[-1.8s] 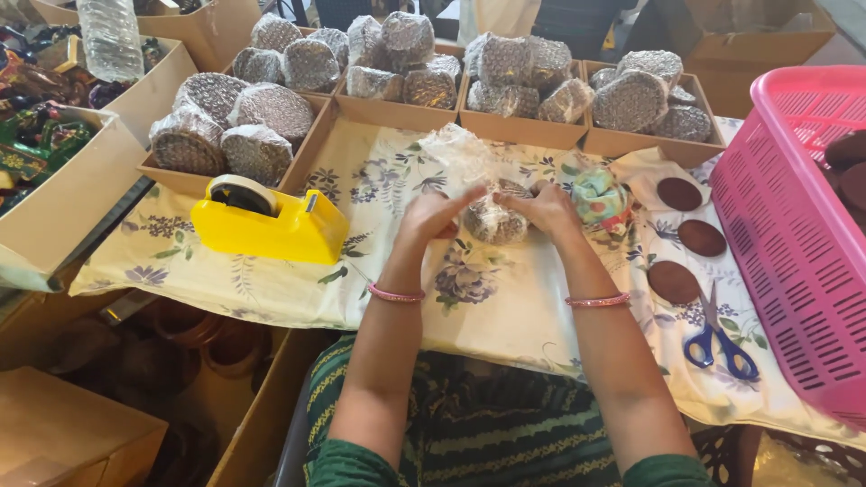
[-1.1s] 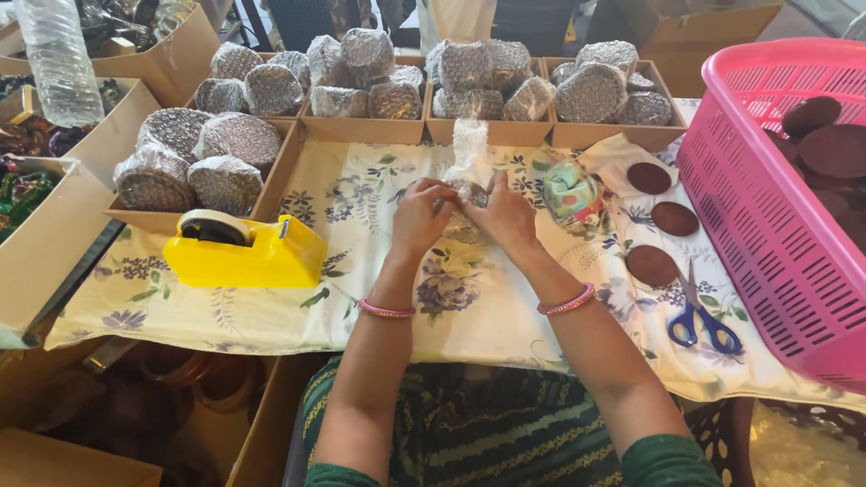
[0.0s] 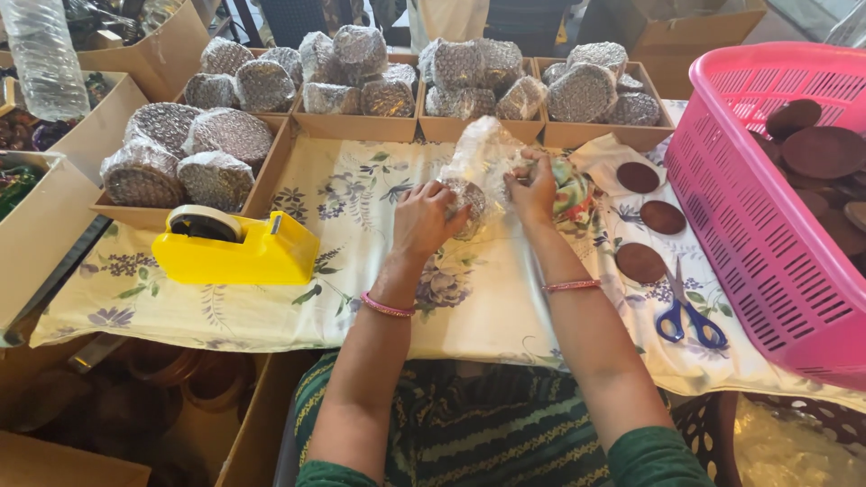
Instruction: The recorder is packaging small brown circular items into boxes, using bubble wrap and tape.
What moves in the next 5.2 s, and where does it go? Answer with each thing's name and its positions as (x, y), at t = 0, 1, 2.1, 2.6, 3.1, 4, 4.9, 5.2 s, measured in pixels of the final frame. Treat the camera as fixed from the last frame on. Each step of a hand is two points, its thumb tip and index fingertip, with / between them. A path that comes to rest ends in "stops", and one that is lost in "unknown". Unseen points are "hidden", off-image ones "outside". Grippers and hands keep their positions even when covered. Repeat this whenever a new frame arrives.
bubble-wrapped brown round item: (464, 207) (462, 200) (464, 195) (461, 204) (458, 209) (473, 188) (465, 196) (458, 199)
left hand: (467, 209)/(452, 201) (478, 226)/(453, 199) (479, 221)/(453, 201) (474, 225)/(450, 199) (474, 229)/(449, 198) (487, 218)/(462, 191) (475, 226)/(452, 195) (470, 225)/(455, 197)
right hand: (502, 180)/(515, 157) (491, 189)/(469, 176) (489, 180)/(496, 178) (487, 182)/(509, 162) (443, 168)/(460, 131) (459, 178)/(474, 167) (485, 195)/(477, 171) (473, 202)/(466, 181)

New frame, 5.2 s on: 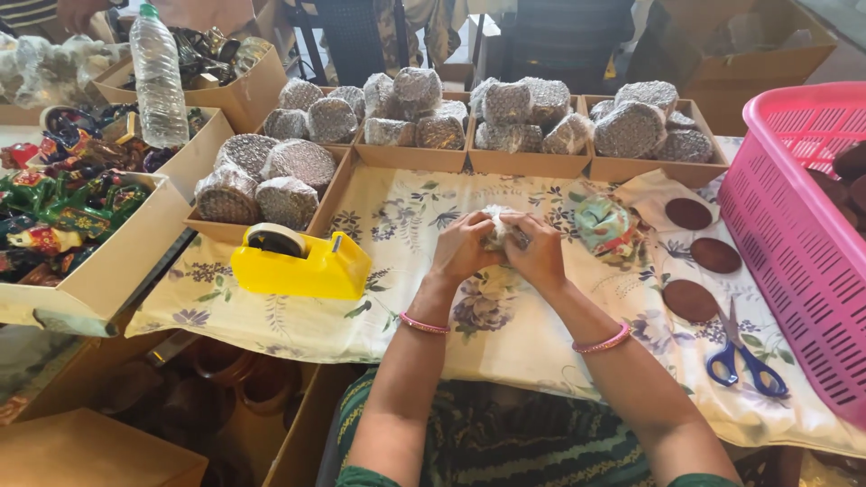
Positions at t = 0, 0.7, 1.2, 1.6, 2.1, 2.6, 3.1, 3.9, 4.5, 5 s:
left hand: (508, 257)/(494, 230) (485, 244)/(498, 219) (501, 253)/(494, 214) (495, 242)/(489, 203) (485, 220)/(475, 203) (491, 237)/(496, 214) (496, 234)/(494, 202) (503, 250)/(487, 221) (503, 243)/(495, 226) (500, 248)/(504, 207)
right hand: (511, 235)/(504, 215) (490, 250)/(490, 238) (524, 214)/(524, 207) (510, 228)/(515, 214) (504, 232)/(507, 214) (496, 234)/(503, 226) (498, 227)/(500, 214) (514, 230)/(504, 213) (510, 229)/(500, 219) (507, 247)/(496, 232)

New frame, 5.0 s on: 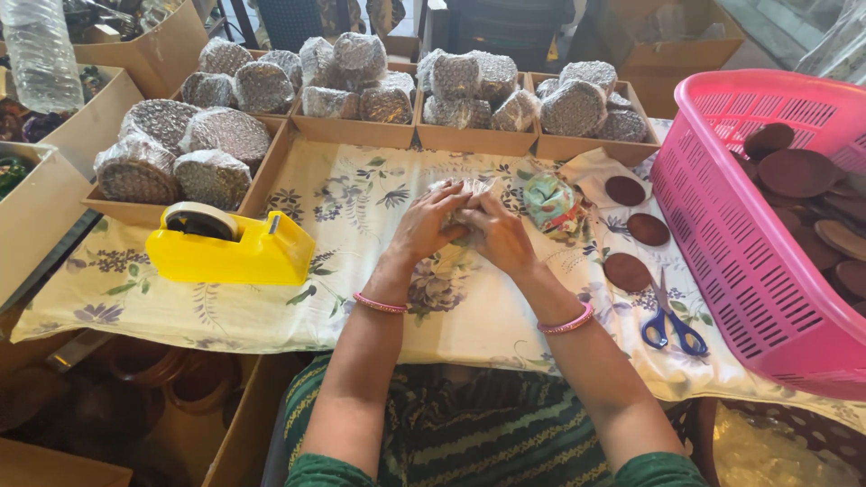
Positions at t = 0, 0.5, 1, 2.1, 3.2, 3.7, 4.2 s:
left hand: (463, 233)/(468, 190) (468, 229)/(469, 201) (467, 226)/(458, 190) (462, 229)/(456, 187) (462, 232)/(457, 187) (470, 229)/(466, 201) (465, 227)/(461, 210)
right hand: (471, 232)/(460, 216) (492, 217)/(487, 192) (474, 213)/(475, 207) (484, 217)/(480, 182) (473, 227)/(471, 215) (474, 217)/(470, 210) (482, 224)/(474, 191)

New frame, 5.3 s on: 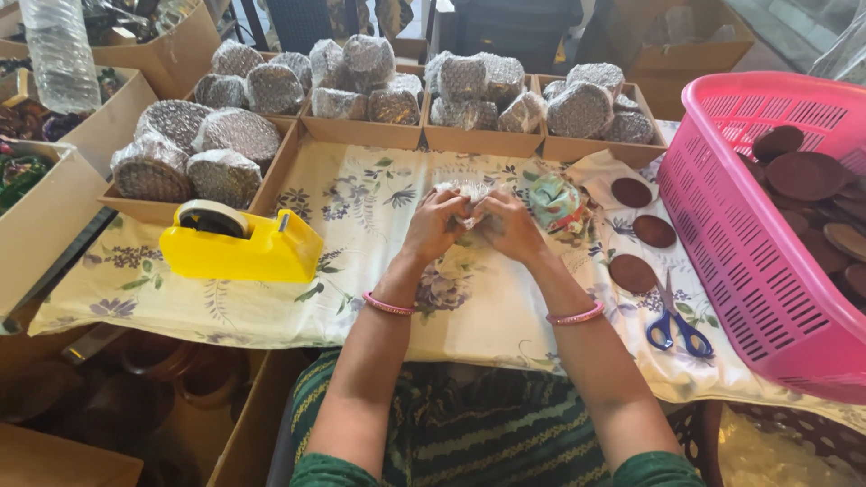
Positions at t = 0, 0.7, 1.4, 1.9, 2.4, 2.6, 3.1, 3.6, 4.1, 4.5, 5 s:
bubble-wrapped brown round item: (468, 208) (457, 206) (479, 198) (484, 202) (481, 202) (485, 203) (488, 200) (485, 203) (477, 203) (475, 201) (457, 206)
strip of clear tape: hidden hidden hidden hidden (289, 212) (281, 213) (278, 212) (287, 217) (314, 221) (325, 237) (457, 194)
left hand: (467, 226)/(467, 205) (468, 223)/(467, 209) (489, 218)/(491, 206) (492, 224)/(489, 210) (493, 222)/(486, 210) (492, 225)/(486, 213) (490, 226)/(492, 209) (490, 222)/(490, 203) (490, 226)/(484, 211) (484, 224)/(476, 210) (479, 229)/(472, 210)
right hand: (479, 227)/(478, 216) (427, 222)/(429, 213) (285, 197)/(301, 216) (286, 209)/(298, 219) (298, 208)/(302, 213) (295, 208)/(298, 212) (290, 217)/(296, 210) (299, 221)/(292, 190) (325, 223)/(319, 211) (336, 249)/(331, 239) (450, 200)/(454, 175)

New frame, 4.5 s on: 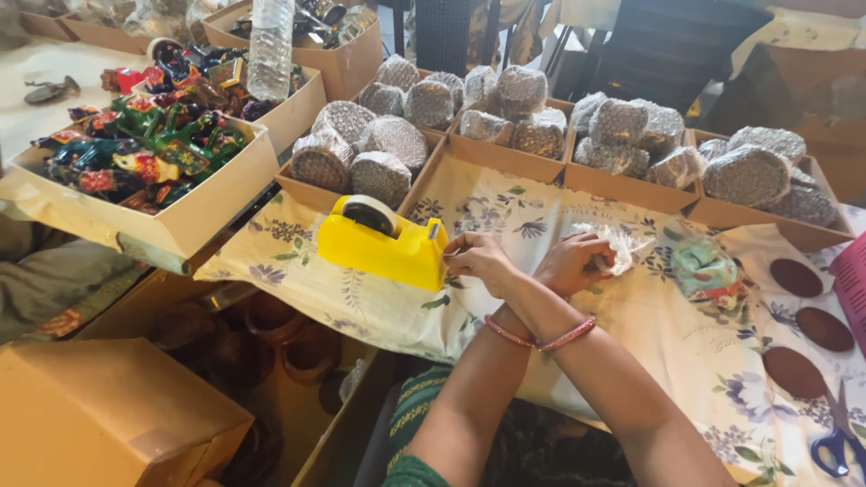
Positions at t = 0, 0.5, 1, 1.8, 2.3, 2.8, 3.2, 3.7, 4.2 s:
bubble-wrapped brown round item: (608, 252) (588, 253) (614, 258) (609, 259) (607, 253) (603, 256) (602, 257) (603, 256) (608, 247)
strip of clear tape: (444, 252) (597, 241) (622, 272) hidden hidden hidden hidden hidden hidden
left hand: (612, 277)/(607, 262) (607, 282)/(604, 261) (608, 284)/(611, 276) (613, 285)/(606, 275) (613, 281)/(607, 270) (603, 283)/(601, 263) (604, 291)/(619, 243) (611, 280)/(601, 232) (621, 282)/(597, 218)
right hand: (451, 265)/(448, 255) (589, 246)/(598, 223) (627, 272)/(631, 249) (615, 278)/(628, 277) (607, 284)/(626, 281) (608, 278)/(628, 275) (636, 276)/(645, 271) (642, 252)/(645, 254) (618, 280)/(645, 251)

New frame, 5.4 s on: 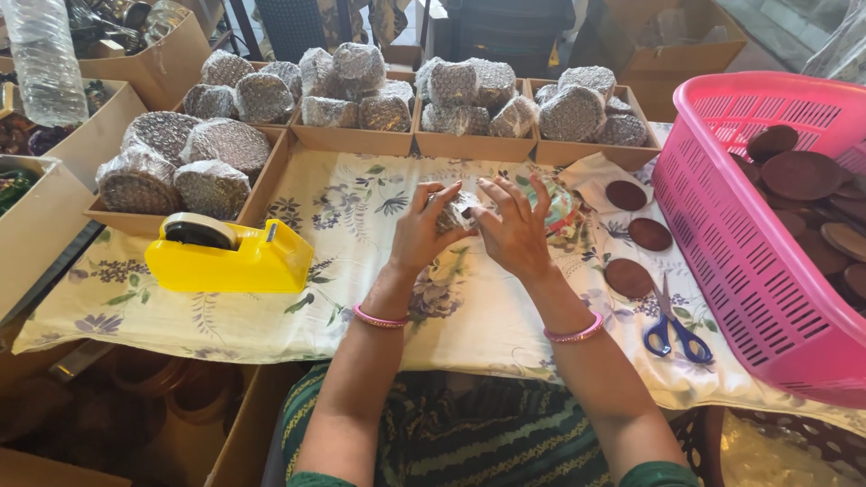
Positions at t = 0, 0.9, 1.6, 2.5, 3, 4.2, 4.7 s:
bubble-wrapped brown round item: (460, 211) (467, 218) (456, 221) (457, 206) (460, 219) (443, 205) (424, 210)
left hand: (475, 234)/(456, 183) (481, 241)/(457, 220) (469, 233)/(456, 187) (458, 217)/(460, 197) (479, 241)/(466, 193) (451, 209)/(449, 202) (458, 212)/(458, 199)
right hand: (480, 214)/(476, 209) (483, 215)/(485, 205) (467, 225)/(464, 210) (468, 218)/(475, 203) (472, 223)/(478, 196) (471, 222)/(465, 215) (406, 209)/(397, 198)

